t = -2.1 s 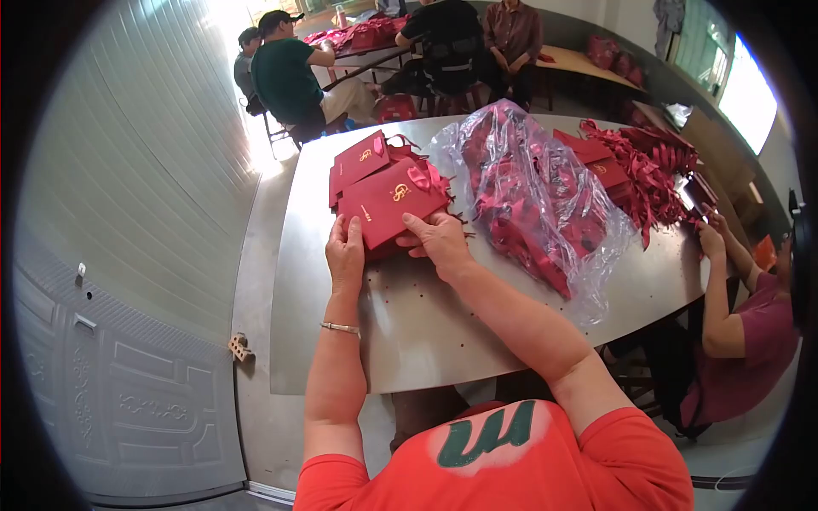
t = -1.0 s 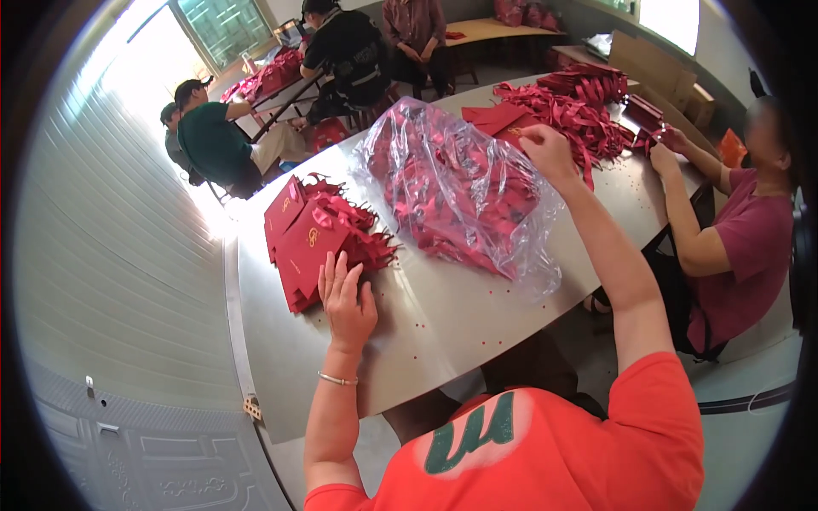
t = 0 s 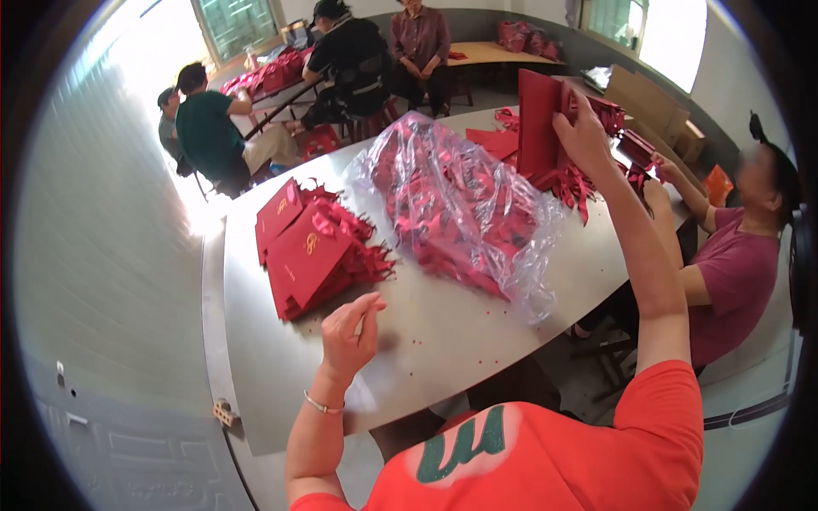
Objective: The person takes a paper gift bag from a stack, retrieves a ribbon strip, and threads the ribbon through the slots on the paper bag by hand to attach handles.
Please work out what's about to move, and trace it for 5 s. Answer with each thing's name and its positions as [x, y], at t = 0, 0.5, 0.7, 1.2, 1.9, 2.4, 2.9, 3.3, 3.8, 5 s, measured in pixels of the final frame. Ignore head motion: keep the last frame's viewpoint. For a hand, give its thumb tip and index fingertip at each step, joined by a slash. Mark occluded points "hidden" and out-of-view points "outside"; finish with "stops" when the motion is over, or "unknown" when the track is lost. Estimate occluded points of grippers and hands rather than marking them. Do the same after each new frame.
red paper gift bag with gold logo: [542, 125] [412, 312] [413, 317] [398, 330] [407, 374] [411, 371] [417, 378] [411, 376] [414, 380] [434, 388]
red satin ribbon strip: hidden hidden hidden hidden hidden [559, 284] [471, 297] [424, 308] [387, 301] [427, 321]
left hand: [369, 307]/[375, 296] [375, 324]/[374, 313] [370, 318]/[374, 308] [352, 318]/[365, 311] [387, 343]/[397, 336] [391, 340]/[399, 336] [404, 349]/[407, 344] [395, 347]/[398, 341] [402, 349]/[403, 340] [419, 360]/[432, 347]
right hand: [558, 114]/[577, 87] [437, 290]/[437, 238] [431, 309]/[442, 265] [425, 337]/[446, 289] [535, 258]/[535, 248] [569, 275]/[567, 281] [479, 288]/[478, 287] [468, 312]/[465, 304] [392, 301]/[389, 291] [432, 324]/[429, 323]

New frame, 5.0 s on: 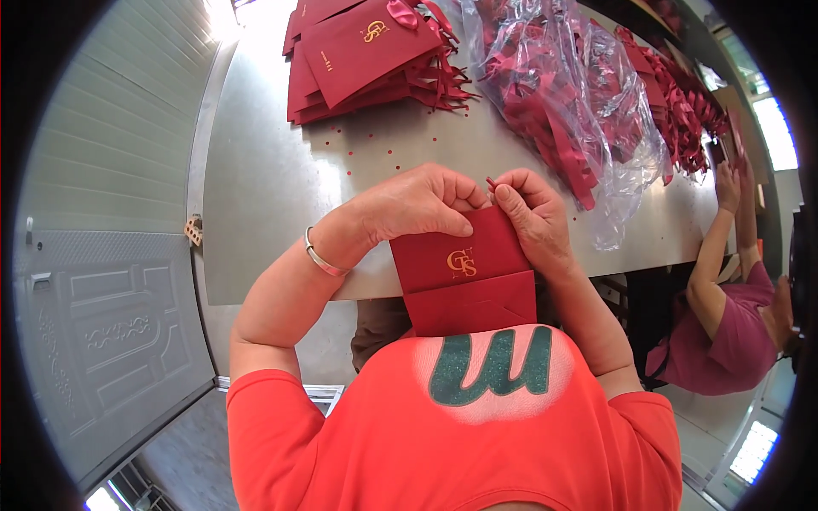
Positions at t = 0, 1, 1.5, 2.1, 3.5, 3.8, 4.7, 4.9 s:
red satin ribbon strip: [492, 185] [484, 197] [486, 196] [481, 197] [508, 233] [490, 243] [492, 227] [487, 238]
left hand: [469, 231]/[489, 222] [471, 238]/[484, 233] [478, 237]/[487, 230] [482, 242]/[482, 237] [484, 227]/[478, 238] [487, 222]/[480, 237] [482, 219]/[483, 232] [485, 223]/[487, 232]
right hand: [498, 191]/[492, 189] [492, 200]/[487, 199] [493, 201]/[488, 199] [487, 203]/[487, 199] [512, 239]/[517, 230] [504, 248]/[502, 241] [503, 234]/[503, 228] [495, 247]/[495, 241]

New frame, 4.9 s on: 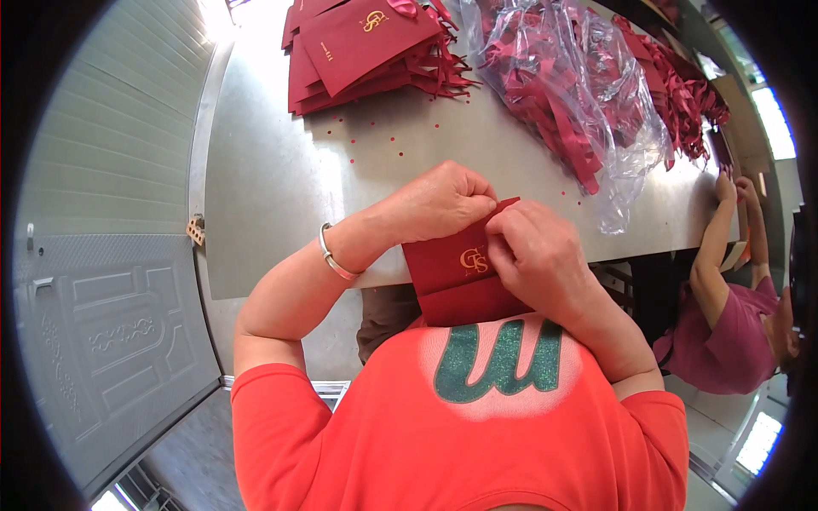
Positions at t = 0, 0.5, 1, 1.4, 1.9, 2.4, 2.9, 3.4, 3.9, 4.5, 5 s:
red satin ribbon strip: [492, 220] [501, 213] [485, 211] [483, 213] [485, 211] [498, 210] [513, 222] [513, 232] [520, 247] [499, 227] [489, 217]
left hand: [489, 206]/[492, 216] [486, 206]/[496, 212] [471, 205]/[484, 211] [466, 210]/[481, 213] [468, 210]/[486, 210] [472, 212]/[483, 208] [473, 217]/[482, 201] [474, 229]/[485, 194] [480, 237]/[487, 226] [475, 217]/[478, 194] [469, 213]/[470, 195]
right hand: [501, 229]/[501, 222] [510, 221]/[509, 212] [495, 215]/[491, 208] [491, 216]/[488, 210] [490, 214]/[497, 200] [497, 216]/[504, 198] [499, 195]/[494, 198] [486, 204]/[496, 216] [496, 228]/[495, 229] [474, 145]/[476, 151] [475, 109]/[478, 110]

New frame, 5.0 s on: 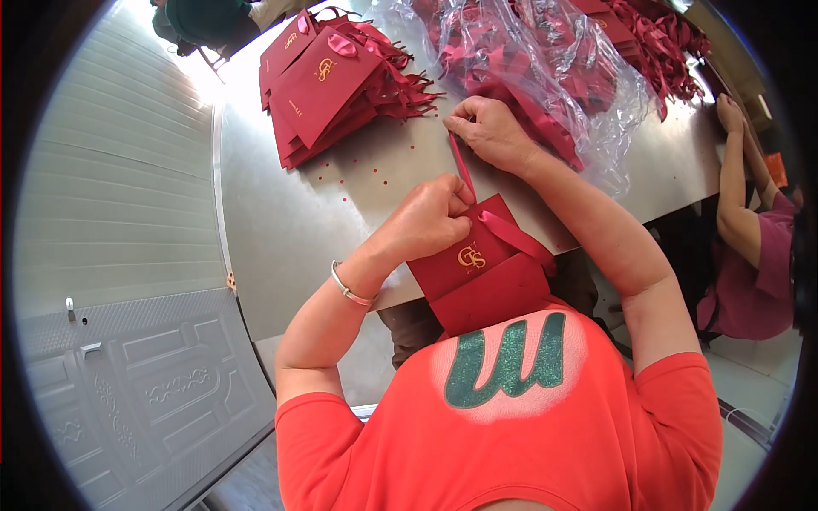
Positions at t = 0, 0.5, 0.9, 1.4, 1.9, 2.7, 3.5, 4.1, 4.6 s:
red satin ribbon strip: [489, 220] [491, 220] [497, 224] [495, 217] [498, 222] [510, 237] [464, 231] [463, 206] [465, 204]
left hand: [463, 222]/[461, 204] [469, 215]/[465, 207] [469, 218]/[483, 200] [470, 214]/[479, 197] [470, 214]/[476, 196] [468, 208]/[478, 200] [454, 208]/[470, 189] [420, 248]/[433, 238] [425, 248]/[439, 245]
right hand: [447, 120]/[453, 120] [511, 228]/[520, 208] [466, 169]/[470, 163] [455, 144]/[459, 128] [522, 231]/[530, 221] [529, 235]/[507, 227] [469, 238]/[470, 232] [472, 226]/[470, 223] [471, 231]/[469, 226]

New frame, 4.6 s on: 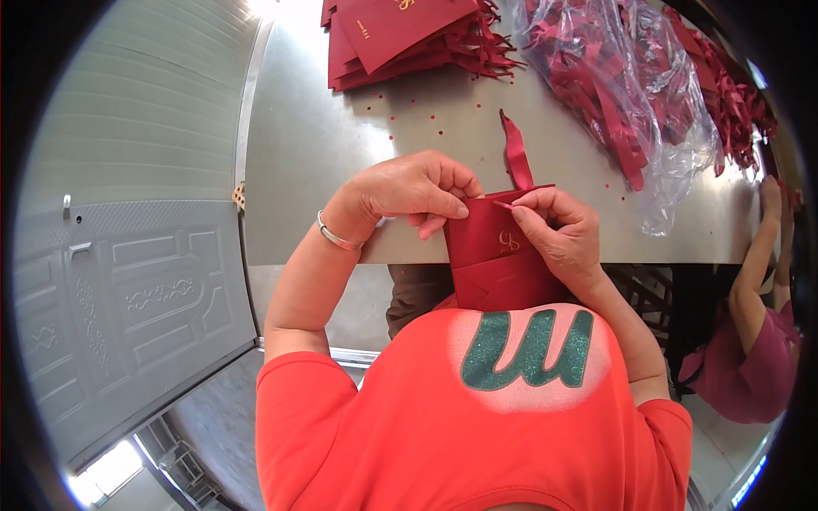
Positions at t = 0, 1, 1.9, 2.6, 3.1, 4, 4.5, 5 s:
red paper gift bag with gold logo: [504, 253] [504, 253] [503, 259] [502, 259] [504, 259] [525, 255] [525, 255] [518, 248]
red satin ribbon strip: [519, 181] [521, 178] [526, 178] [528, 178] [528, 170] [548, 252] [520, 224] [519, 206]
left hand: [465, 213]/[478, 214] [488, 214]/[484, 218] [489, 205]/[489, 215] [487, 205]/[488, 216] [487, 203]/[495, 215] [489, 220]/[487, 205] [490, 219]/[487, 206] [480, 209]/[483, 192]
right hand: [517, 211]/[516, 205] [511, 233]/[514, 227] [515, 216]/[519, 216] [508, 223]/[509, 225] [496, 213]/[500, 211] [504, 201]/[492, 191] [492, 125]/[494, 111] [567, 145]/[572, 142]

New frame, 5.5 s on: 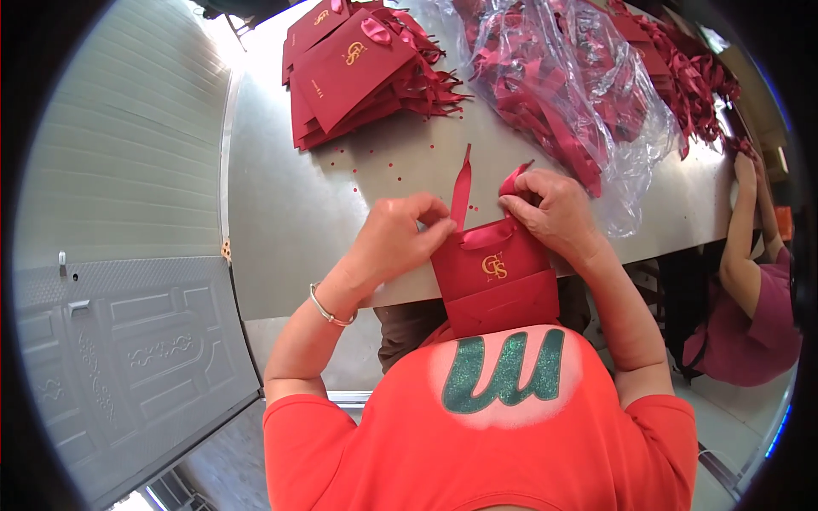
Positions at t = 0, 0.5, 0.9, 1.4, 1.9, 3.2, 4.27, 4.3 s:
red satin ribbon strip: [487, 236] [479, 233] [480, 226] [474, 230] [473, 229] [471, 229] [466, 221] [466, 221]
left hand: [450, 226]/[441, 219] [451, 170]/[432, 174] [456, 158]/[464, 150] [450, 149]/[451, 146] [448, 147]/[447, 147] stops
right hand: [508, 199]/[518, 186] [485, 176]/[482, 160] [483, 171]/[481, 154] [488, 251]/[481, 210] [497, 256]/[490, 216] [495, 256]/[490, 226] [493, 254]/[492, 214] [494, 253]/[495, 211]

